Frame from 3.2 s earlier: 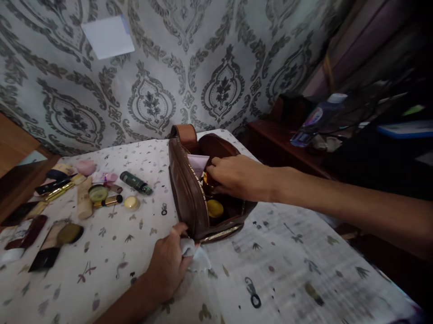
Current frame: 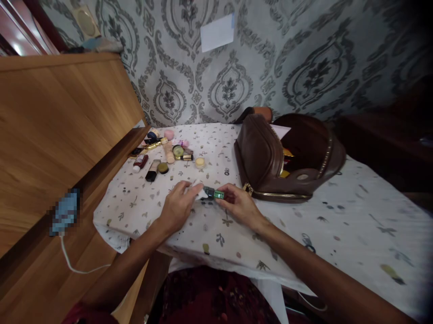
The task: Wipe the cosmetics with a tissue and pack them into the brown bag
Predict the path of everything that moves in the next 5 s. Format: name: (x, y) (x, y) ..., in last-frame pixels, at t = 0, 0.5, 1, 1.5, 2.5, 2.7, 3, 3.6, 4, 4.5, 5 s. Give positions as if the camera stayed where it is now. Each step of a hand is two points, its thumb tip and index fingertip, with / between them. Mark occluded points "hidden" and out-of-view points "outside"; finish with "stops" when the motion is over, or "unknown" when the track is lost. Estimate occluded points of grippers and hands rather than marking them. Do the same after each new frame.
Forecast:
dark green bottle with green cap: (211, 193) (201, 190) (202, 190) (207, 191) (204, 191) (204, 191) (203, 191) (203, 194) (206, 194) (205, 195) (202, 197)
white tissue: (200, 193) (212, 200) (186, 188) (196, 190) (186, 190) (189, 193) (212, 199) (184, 195) (199, 199) (208, 202) (187, 199)
left hand: (191, 195)/(202, 185) (209, 204)/(215, 196) (184, 189)/(189, 183) (195, 192)/(199, 186) (184, 192)/(188, 186) (187, 194)/(191, 188) (208, 201)/(214, 190) (183, 199)/(187, 190) (195, 201)/(200, 192) (204, 204)/(208, 194) (186, 203)/(190, 193)

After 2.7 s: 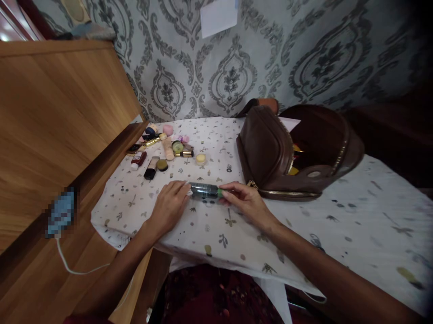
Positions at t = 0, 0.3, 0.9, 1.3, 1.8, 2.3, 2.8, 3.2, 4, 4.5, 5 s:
dark green bottle with green cap: (206, 191) (204, 190) (204, 193) (207, 194) (206, 195) (203, 196) (211, 198) (202, 197) (211, 201) (209, 204) (199, 209)
white tissue: (189, 192) (214, 199) (184, 195) (200, 199) (210, 202) (187, 199) (211, 203) (182, 202) (197, 205) (203, 201) (176, 203)
left hand: (187, 194)/(192, 187) (210, 200)/(215, 189) (183, 199)/(187, 189) (196, 201)/(200, 191) (205, 204)/(210, 193) (186, 203)/(190, 192) (210, 206)/(212, 193) (180, 206)/(186, 194) (197, 210)/(200, 196) (207, 204)/(209, 196) (179, 201)/(182, 205)
right hand: (221, 192)/(218, 189) (220, 197)/(220, 189) (220, 196)/(219, 187) (220, 196)/(220, 194) (218, 201)/(219, 195) (220, 198)/(218, 192) (220, 201)/(217, 187) (219, 201)/(217, 192) (222, 202)/(221, 196) (219, 205)/(217, 196) (217, 203)/(217, 196)

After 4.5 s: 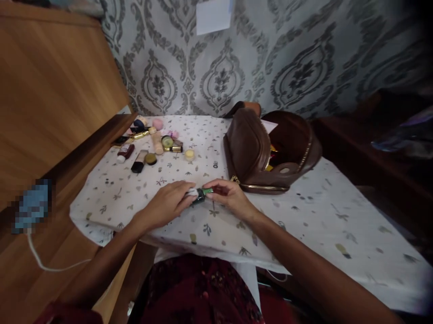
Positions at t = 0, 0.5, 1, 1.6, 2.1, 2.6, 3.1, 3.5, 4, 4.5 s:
dark green bottle with green cap: (198, 195) (188, 200) (190, 185) (194, 183) (193, 190) (189, 193) (287, 192) outside (316, 121) (270, 141)
white tissue: (192, 193) (166, 195) (173, 194) (178, 197) (175, 182) (175, 187) (228, 178) (255, 163) hidden hidden
left hand: (195, 195)/(198, 189) (169, 193)/(172, 197) (165, 179)/(174, 185) (180, 178)/(183, 184) (177, 172)/(182, 164) (190, 165)/(183, 177) (232, 168)/(247, 157) (245, 160)/(272, 148) (251, 161)/(284, 143) (248, 162)/(281, 145)
right hand: (207, 196)/(205, 188) (205, 195)/(204, 189) (210, 187)/(211, 183) (204, 180)/(202, 170) (183, 180)/(188, 185) (175, 205)/(181, 192) (286, 196)/(283, 173) outside (311, 122)/(324, 100) (268, 142)/(264, 134)

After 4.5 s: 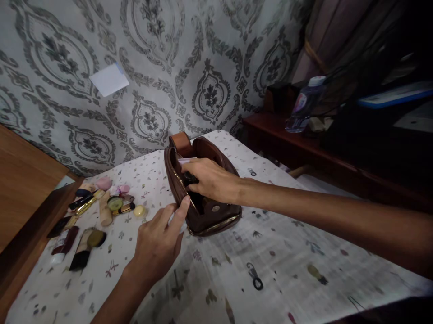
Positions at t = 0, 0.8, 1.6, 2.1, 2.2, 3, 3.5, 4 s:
white tissue: hidden (185, 225) (151, 250) (134, 261) (134, 268) (96, 236) (104, 223) (104, 226)
left hand: (171, 224)/(189, 196) (171, 227)/(189, 198) (159, 250)/(168, 218) (133, 269)/(136, 241) (136, 271)/(136, 245) (92, 241)/(100, 233) (103, 229)/(102, 218) (100, 232)/(102, 220)
right hand: (189, 186)/(182, 179) (190, 181)/(188, 177) (193, 161)/(187, 164) (167, 175)/(159, 172) (146, 217)/(136, 216) (139, 218)/(134, 208) (141, 216)/(137, 206) (140, 217)/(133, 208)

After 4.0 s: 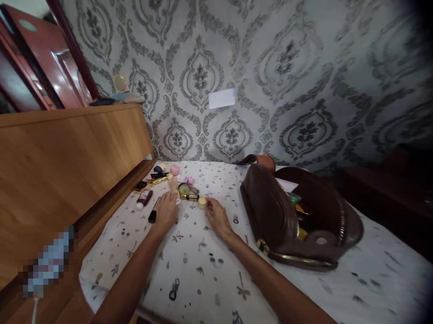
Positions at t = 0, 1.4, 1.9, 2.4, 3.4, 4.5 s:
white tissue: (177, 202) hidden hidden (173, 207) (179, 219) hidden
cream bottle with dark blue cap: (160, 168) hidden hidden (180, 206) (194, 212) (197, 209)
right hand: (208, 211)/(203, 200) (210, 212)/(206, 201) (209, 211)/(207, 202) (199, 215)/(203, 195) (198, 216)/(194, 201) (200, 212)/(195, 200)

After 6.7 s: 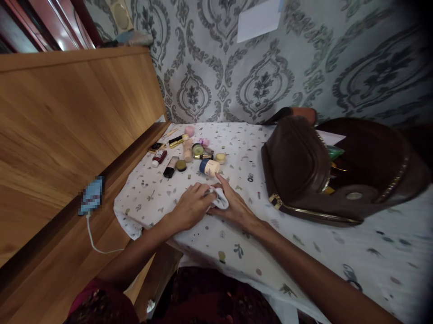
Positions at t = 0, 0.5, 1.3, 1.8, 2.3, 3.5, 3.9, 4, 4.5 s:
white tissue: (219, 199) (197, 190) (202, 201) (195, 194) (209, 187) (208, 195) (208, 198) (210, 202) (226, 208)
round pink compact: (216, 197) (209, 199) (211, 201) (209, 195) (212, 191) (216, 199) (218, 204) (221, 208) (238, 212)
left hand: (210, 202)/(216, 197) (194, 199)/(193, 199) (201, 198)/(201, 198) (196, 191)/(197, 187) (205, 199)/(213, 193) (206, 193)/(212, 184) (204, 196)/(212, 189) (208, 200)/(215, 195) (223, 206)/(230, 196)
right hand: (208, 208)/(214, 172) (206, 210)/(210, 174) (207, 209)/(205, 190) (205, 206)/(209, 186) (211, 200)/(211, 180) (213, 209)/(208, 186) (222, 212)/(215, 193) (225, 212)/(220, 199) (233, 212)/(230, 199)

